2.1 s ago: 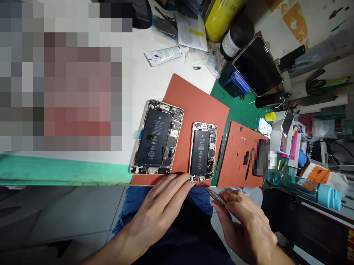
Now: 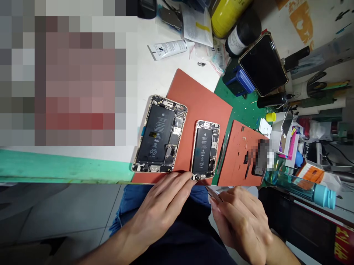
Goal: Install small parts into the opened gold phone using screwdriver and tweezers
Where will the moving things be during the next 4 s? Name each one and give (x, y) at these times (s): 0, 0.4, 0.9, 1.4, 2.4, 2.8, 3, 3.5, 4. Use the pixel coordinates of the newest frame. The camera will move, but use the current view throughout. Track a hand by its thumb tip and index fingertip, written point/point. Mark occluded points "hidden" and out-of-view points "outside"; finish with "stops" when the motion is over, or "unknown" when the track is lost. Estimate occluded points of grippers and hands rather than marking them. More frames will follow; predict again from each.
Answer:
silver screwdriver with red cap: (218, 198) (218, 198) (219, 198) (218, 198) (260, 161) (259, 158) (257, 176) (227, 195) (230, 197)
left hand: (181, 191)/(193, 181) (181, 191)/(194, 181) (181, 192)/(195, 181) (181, 193)/(196, 181) (187, 186)/(210, 178) unknown
right hand: (217, 200)/(216, 209) (216, 200)/(216, 202) (216, 199)/(213, 205) (215, 195)/(215, 209) (262, 160)/(264, 163) (260, 158)/(263, 161) (257, 174)/(261, 176) (229, 191)/(232, 192) (229, 195)/(235, 197)

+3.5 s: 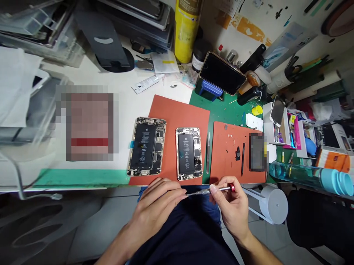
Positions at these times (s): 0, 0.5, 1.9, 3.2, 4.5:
silver screwdriver with red cap: (212, 191) (214, 192) (205, 187) (206, 174) (192, 190)
left hand: (181, 194)/(187, 194) (182, 192)/(186, 194) (176, 202)/(187, 189) stops
right hand: (212, 186)/(218, 188) (213, 189)/(220, 191) (202, 191)/(203, 185) (203, 173)/(212, 173) (193, 191)/(188, 196)

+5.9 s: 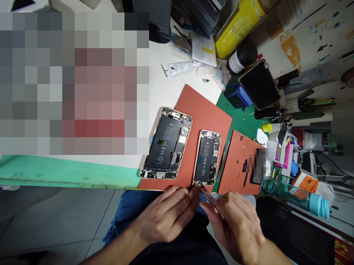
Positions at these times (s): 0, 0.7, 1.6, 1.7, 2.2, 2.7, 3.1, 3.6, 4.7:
silver screwdriver with red cap: (213, 202) (213, 200) (247, 203) (251, 200) (259, 177) (258, 167) (252, 194) (231, 203) (230, 202)
left hand: (191, 210)/(199, 202) (191, 211)/(200, 201) (187, 209)/(197, 196) (187, 206)/(198, 196) (183, 202)/(204, 196) (182, 199)/(202, 193) (191, 198)/(202, 199) (195, 198)/(201, 196) (193, 199)/(203, 199)
right hand: (212, 203)/(210, 208) (215, 203)/(213, 208) (244, 202)/(256, 205) (248, 202)/(265, 203) (258, 178)/(266, 179) (259, 167)/(262, 168) (252, 194)/(259, 194) (233, 207)/(241, 206) (230, 206)/(238, 202)

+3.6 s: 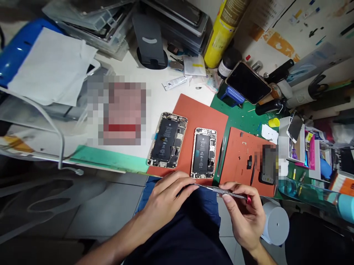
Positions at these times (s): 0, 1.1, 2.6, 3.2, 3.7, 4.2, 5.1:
silver screwdriver with red cap: (225, 192) (223, 191) (223, 193) (214, 192) (213, 190) (206, 184) (206, 184)
left hand: (192, 186)/(197, 185) (189, 186)/(198, 187) (187, 189)/(196, 181) (185, 188)/(196, 179) stops
right hand: (227, 196)/(234, 195) (224, 196)/(230, 191) (219, 195)/(218, 190) (215, 198)/(211, 197) (213, 196)/(210, 194) (207, 188)/(201, 189) (209, 188)/(203, 192)

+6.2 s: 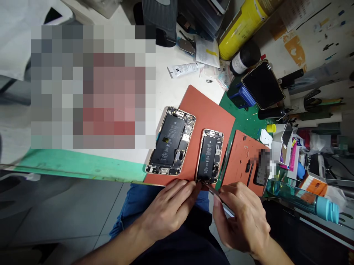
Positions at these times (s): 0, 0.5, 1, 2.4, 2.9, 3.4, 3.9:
silver screwdriver with red cap: (222, 203) (263, 194) (237, 169) stops
left hand: (189, 197)/(198, 193) (184, 193)/(198, 187) (187, 194)/(196, 184) (190, 191)/(201, 188) (191, 192)/(205, 188) (191, 192)/(203, 189) (187, 194)/(200, 189)
right hand: (216, 198)/(215, 193) (259, 196)/(270, 200) (235, 175)/(235, 175) (209, 184)/(201, 180) (212, 185)/(201, 181) (208, 184)/(200, 180) (207, 186)/(201, 181)

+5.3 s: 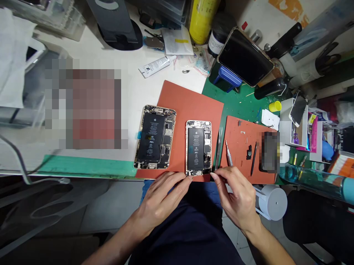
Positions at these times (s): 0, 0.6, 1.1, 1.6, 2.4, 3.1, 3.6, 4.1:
metal tweezers: (218, 147) (218, 147) (219, 146) (272, 190) (248, 194) (226, 190) (224, 192) (222, 198)
right hand: (217, 176)/(213, 176) (259, 167)/(254, 169) (221, 155)/(218, 158) (271, 186)/(254, 172) (230, 188)/(232, 183) (209, 187)/(209, 183) (209, 188)/(207, 186) (210, 190)/(202, 188)

